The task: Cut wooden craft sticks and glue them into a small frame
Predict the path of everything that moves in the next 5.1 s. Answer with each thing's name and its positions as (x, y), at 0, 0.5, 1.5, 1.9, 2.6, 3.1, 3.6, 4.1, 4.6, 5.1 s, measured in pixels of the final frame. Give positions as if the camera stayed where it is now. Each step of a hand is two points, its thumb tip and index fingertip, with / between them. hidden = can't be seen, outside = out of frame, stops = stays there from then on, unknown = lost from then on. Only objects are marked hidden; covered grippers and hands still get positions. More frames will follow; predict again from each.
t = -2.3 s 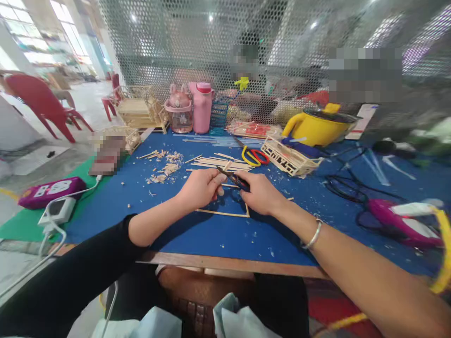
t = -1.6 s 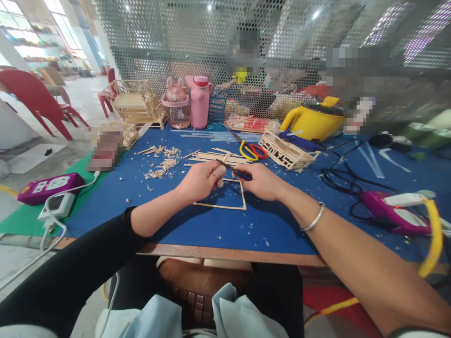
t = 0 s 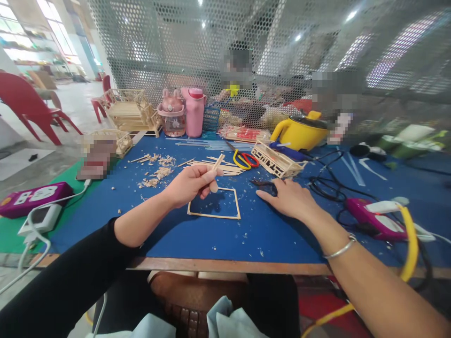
dark blue-handled cutting pliers: (269, 188) (285, 191) stops
small bunch of wooden craft sticks: (216, 167) (221, 173) (219, 176) (218, 174) (218, 177) (217, 175) (217, 176) (217, 175) (217, 169) (200, 156)
left hand: (220, 171)/(222, 176) (223, 177)/(223, 185) (219, 179)/(214, 189) (216, 177)/(211, 190) (214, 177)/(210, 189) (215, 179)/(209, 191) (215, 177)/(209, 190) (216, 178)/(210, 191) (220, 171)/(217, 179) (204, 159)/(207, 163)
right hand: (259, 189)/(273, 184) (228, 172)/(227, 174) (221, 176)/(222, 180) (220, 175)/(219, 169) (220, 180)/(222, 188) (221, 179)/(226, 183) (219, 178)/(221, 185) (221, 179)/(228, 189) (222, 174)/(226, 185) (221, 195)/(214, 199)

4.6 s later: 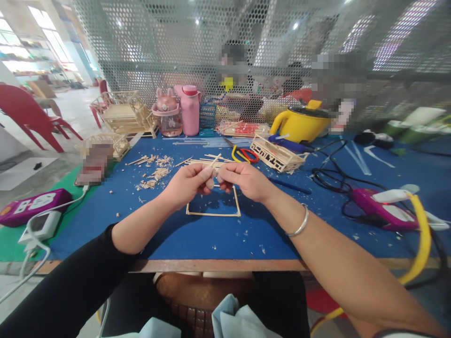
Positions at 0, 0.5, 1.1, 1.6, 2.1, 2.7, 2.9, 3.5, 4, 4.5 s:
small bunch of wooden craft sticks: (213, 166) (195, 154) (220, 175) (219, 174) (219, 175) (216, 176) (215, 176) (213, 169) (220, 186) (207, 165)
left hand: (216, 168)/(214, 177) (200, 157)/(203, 160) (223, 180)/(222, 187) (222, 177)/(223, 184) (222, 177)/(224, 184) (216, 179)/(211, 189) (214, 179)/(208, 189) (211, 172)/(207, 186) (216, 186)/(214, 199) (213, 163)/(215, 169)
right hand: (218, 171)/(223, 183) (220, 193)/(213, 197) (221, 168)/(222, 175) (222, 165)/(224, 173) (222, 163)/(229, 176) (221, 176)/(224, 181) (216, 176)/(224, 180) (215, 170)/(219, 176) (220, 186)/(227, 197) (222, 168)/(221, 173)

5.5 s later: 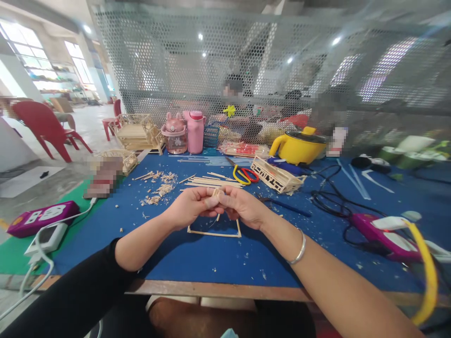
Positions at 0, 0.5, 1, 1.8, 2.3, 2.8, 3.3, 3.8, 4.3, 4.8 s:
small bunch of wooden craft sticks: (216, 192) (209, 188) (210, 188) (216, 196) (214, 199) (219, 205) (218, 206) (217, 202) (215, 198) (214, 199)
short wooden stick piece: (218, 217) (218, 217) (221, 188) hidden hidden hidden hidden hidden hidden hidden
left hand: (223, 200)/(223, 201) (212, 187)/(212, 188) (211, 186)/(211, 187) (219, 196)/(220, 199) (226, 202)/(223, 207) (229, 214)/(225, 213) (228, 209)/(227, 215) (230, 208)/(227, 203) (224, 201)/(224, 206) (222, 201)/(224, 207)
right hand: (216, 194)/(217, 199) (228, 207)/(220, 204) (221, 189)/(222, 190) (218, 201)/(215, 190) (214, 194)/(215, 197) (216, 197)/(218, 201) (217, 199)/(217, 202) (215, 200)/(218, 203) (216, 200)/(216, 196) (221, 193)/(216, 183)

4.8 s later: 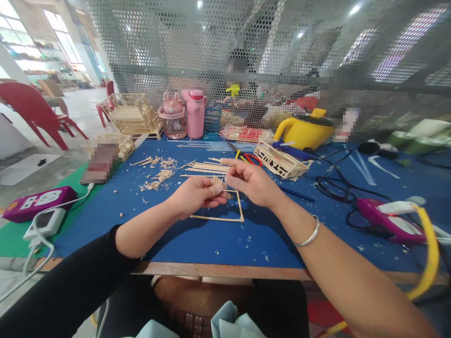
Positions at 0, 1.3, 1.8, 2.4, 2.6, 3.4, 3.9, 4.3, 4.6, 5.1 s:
small bunch of wooden craft sticks: (217, 183) (209, 175) (212, 178) (214, 181) (214, 182) (218, 190) (219, 191) (218, 192) (218, 184) (217, 188)
scissors with yellow and red handles: (244, 158) (272, 182) (270, 198) (269, 197) (269, 197) (258, 198) (253, 196) (253, 195) (256, 185) (249, 191)
left hand: (227, 185)/(228, 191) (220, 175)/(217, 186) (223, 181)/(219, 189) (225, 185)/(220, 194) (225, 186)/(220, 194) (227, 195)/(226, 198) (229, 197)/(227, 200) (231, 200)/(227, 201) (228, 188)/(225, 195) (227, 190)/(227, 191)
right hand: (225, 177)/(219, 167) (255, 187)/(247, 171) (253, 208)/(255, 195) (253, 208)/(254, 192) (253, 208)/(255, 193) (241, 211)/(241, 192) (236, 212)/(235, 191) (237, 207)/(241, 195) (236, 189)/(238, 190) (229, 205)/(231, 182)

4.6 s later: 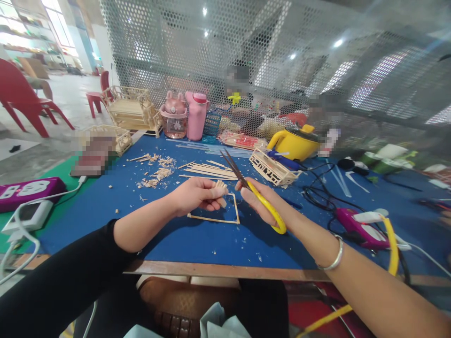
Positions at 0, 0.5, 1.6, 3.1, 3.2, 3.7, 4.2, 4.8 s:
small bunch of wooden craft sticks: (221, 186) (219, 190) (213, 178) (216, 175) (216, 171) (223, 192) (237, 182) (223, 181)
scissors with yellow and red handles: (252, 190) (245, 195) (256, 188) (267, 191) (267, 191) (267, 191) (267, 191) (257, 188)
left hand: (230, 190)/(226, 198) (228, 193)/(227, 193) (219, 181)/(222, 183) (222, 175)/(231, 181) (221, 171)/(229, 181) (236, 198)/(230, 208) (247, 185)/(244, 190) (234, 181)/(229, 192)
right hand: (238, 192)/(237, 193) (230, 207)/(231, 185) (259, 187)/(258, 180) (165, 170)/(167, 167) (170, 160)/(172, 160) (221, 190)/(219, 192) (239, 177)/(238, 182) (255, 181)/(258, 181)

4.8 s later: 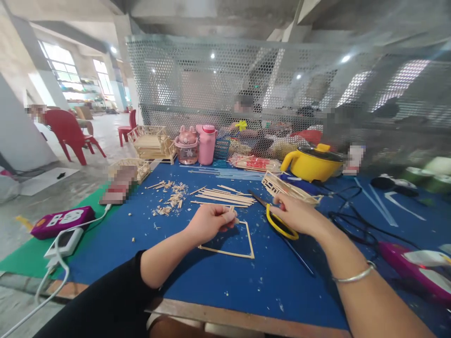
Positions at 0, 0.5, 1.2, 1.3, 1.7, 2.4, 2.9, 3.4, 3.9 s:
small bunch of wooden craft sticks: (232, 211) (221, 204) (229, 214) (231, 217) (228, 216) (228, 219) (229, 220) (231, 223) (231, 225)
scissors with yellow and red handles: (273, 214) (274, 212) (267, 215) (268, 215) (260, 218) (257, 221) (258, 222) (261, 225) (256, 226)
left hand: (242, 212)/(238, 222) (228, 205)/(227, 208) (239, 217)/(238, 223) (240, 219)/(238, 227) (236, 219)/(234, 224) (234, 221)/(235, 223) (235, 223)/(236, 227) (238, 227)/(237, 229) (236, 228)/(238, 234)
right hand: (267, 209)/(272, 209) (281, 215)/(273, 202) (253, 220)/(251, 206) (256, 220)/(250, 207) (261, 220)/(248, 209) (258, 227)/(244, 214) (259, 227)/(245, 213) (264, 228)/(249, 218) (259, 228)/(246, 216)

